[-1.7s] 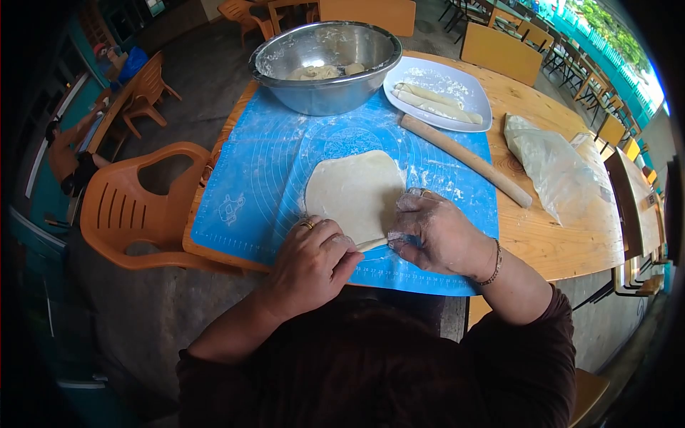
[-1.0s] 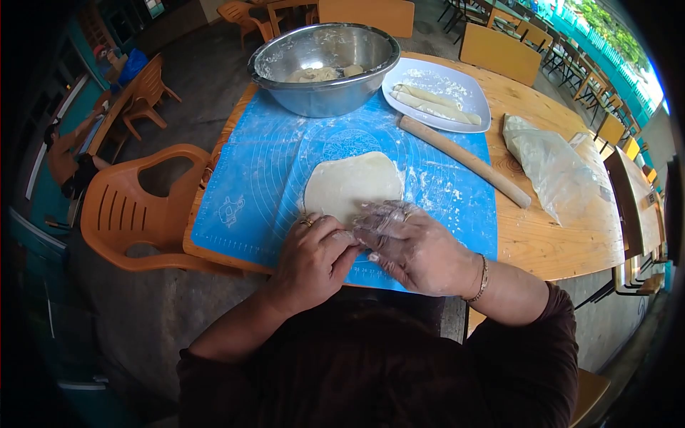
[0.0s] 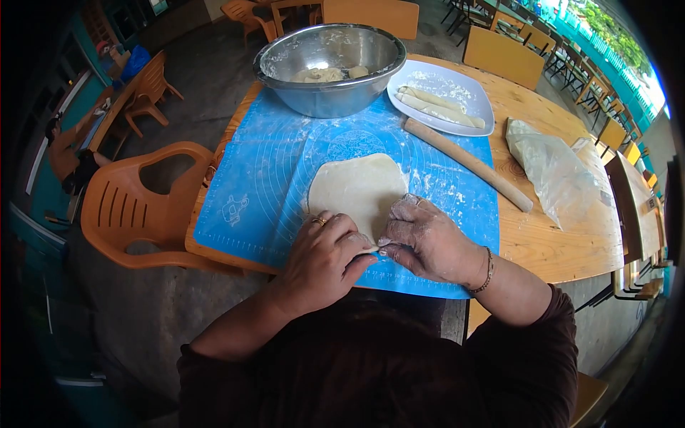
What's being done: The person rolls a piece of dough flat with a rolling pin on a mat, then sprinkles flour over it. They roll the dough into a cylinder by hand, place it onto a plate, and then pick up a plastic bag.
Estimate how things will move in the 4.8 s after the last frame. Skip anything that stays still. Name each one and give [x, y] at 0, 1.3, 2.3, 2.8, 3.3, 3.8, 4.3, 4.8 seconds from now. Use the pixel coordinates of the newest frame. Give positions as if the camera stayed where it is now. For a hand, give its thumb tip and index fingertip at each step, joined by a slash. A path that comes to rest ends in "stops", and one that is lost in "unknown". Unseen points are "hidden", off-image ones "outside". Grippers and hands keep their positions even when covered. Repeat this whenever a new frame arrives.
left hand: [371, 257]/[364, 244] [361, 258]/[358, 247] [364, 255]/[366, 238] [360, 250]/[360, 238] [359, 249]/[355, 238] [369, 249]/[365, 237] [375, 247]/[373, 235] [379, 247]/[377, 235]
right hand: [388, 254]/[385, 242] [392, 252]/[393, 239] [390, 246]/[389, 235] [388, 246]/[385, 235] [388, 245]/[385, 231] [392, 244]/[389, 231] [403, 242]/[399, 227] [399, 243]/[395, 231]

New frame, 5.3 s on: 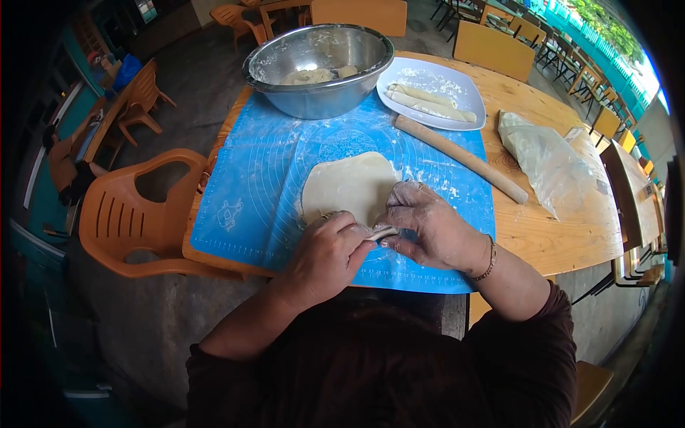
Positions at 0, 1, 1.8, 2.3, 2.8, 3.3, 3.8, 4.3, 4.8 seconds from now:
left hand: [372, 245]/[369, 234] [356, 251]/[353, 242] [364, 284]/[350, 235] [369, 280]/[357, 228] [361, 254]/[353, 220] [362, 259]/[354, 224] stops
right hand: [390, 239]/[382, 226] [381, 243]/[373, 230] [381, 248]/[374, 207] [388, 249]/[383, 209] [471, 102]/[475, 104] [600, 166]/[593, 166] [576, 190]/[569, 186] [522, 140]/[525, 133] [521, 132]/[523, 134]

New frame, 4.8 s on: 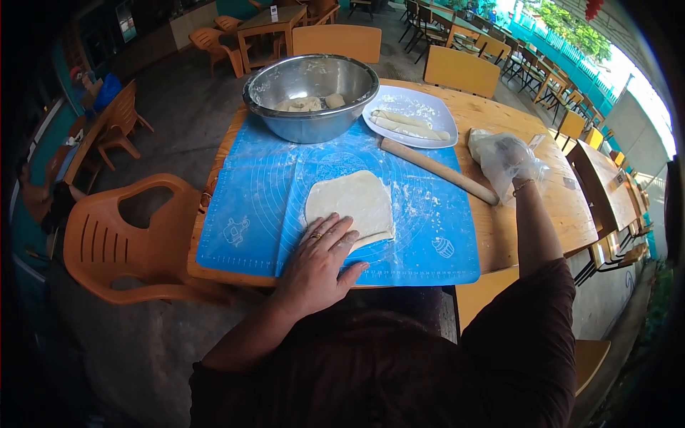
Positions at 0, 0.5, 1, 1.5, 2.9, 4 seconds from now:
right hand: [489, 144]/[491, 146] [522, 165]/[514, 161] [567, 168]/[567, 187] [346, 201]/[338, 200] [373, 258]/[366, 228] [366, 214]/[369, 179]

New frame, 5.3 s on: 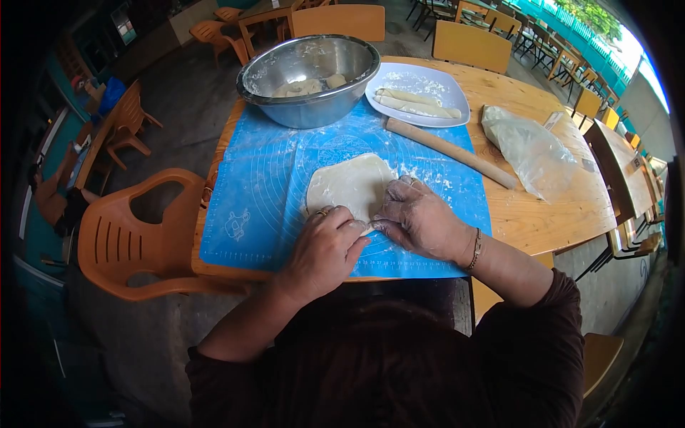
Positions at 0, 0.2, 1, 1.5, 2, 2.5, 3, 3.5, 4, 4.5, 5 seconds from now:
left hand: [364, 236]/[363, 228] [360, 235]/[359, 227] [357, 232]/[348, 222] [356, 229]/[351, 219] [360, 234]/[354, 226] [357, 237]/[352, 228] [348, 230]/[345, 219] [357, 234]/[360, 221] [356, 226]/[354, 217] [355, 229]/[352, 215] [347, 230]/[344, 217]
right hand: [385, 228]/[379, 217] [386, 232]/[379, 223] [379, 226]/[375, 215] [380, 225]/[376, 213] [381, 225]/[376, 212] [390, 221]/[387, 207] [391, 216]/[388, 202] [389, 220]/[388, 207] [385, 209]/[389, 199] [385, 215]/[383, 202] [386, 217]/[381, 204]

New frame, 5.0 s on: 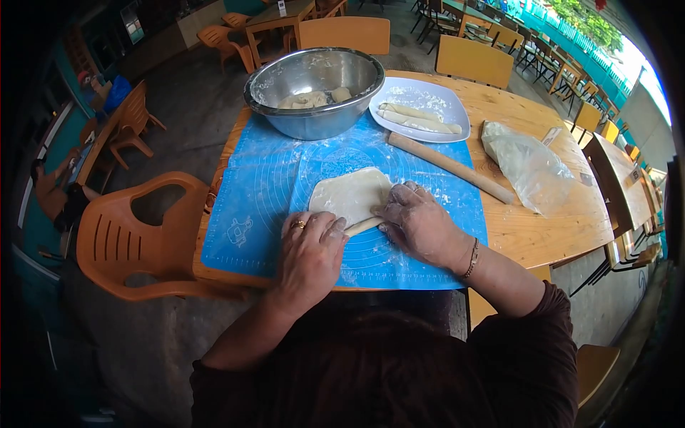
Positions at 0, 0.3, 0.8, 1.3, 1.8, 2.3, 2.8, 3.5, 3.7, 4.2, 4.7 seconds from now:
left hand: [348, 241]/[345, 228] [355, 240]/[355, 230] [357, 230]/[354, 220] [351, 229]/[344, 218] [358, 233]/[354, 217] [360, 229]/[348, 209] [358, 224]/[347, 211] [355, 226]/[347, 218] [353, 220]/[342, 210] stops
right hand: [386, 229]/[381, 216] [382, 224]/[372, 214] [378, 224]/[372, 211] [377, 228]/[363, 214] [378, 221]/[368, 208] [380, 220]/[371, 207] [382, 224]/[375, 204] [379, 214]/[376, 199] stops

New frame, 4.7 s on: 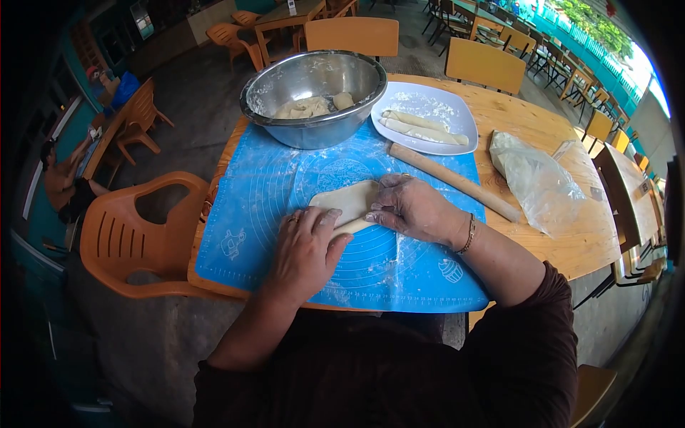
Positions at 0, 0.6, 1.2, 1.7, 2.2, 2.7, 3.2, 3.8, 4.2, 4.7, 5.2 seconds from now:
left hand: [348, 236]/[337, 221] [343, 236]/[333, 227] [342, 235]/[336, 222] [343, 237]/[333, 222] [340, 231]/[335, 219] [336, 234]/[333, 221] [334, 232]/[327, 212] [340, 278]/[283, 206] [340, 278]/[287, 207] [341, 284]/[341, 235] [330, 250]/[329, 218]
right hand: [374, 232]/[376, 213] [377, 227]/[381, 211] [380, 226]/[380, 208] [382, 227]/[381, 209] [379, 222]/[373, 201] [378, 225]/[372, 210] [373, 209]/[372, 204] [332, 277]/[319, 226] [314, 236]/[319, 190] [348, 256]/[357, 201] [362, 242]/[361, 200]

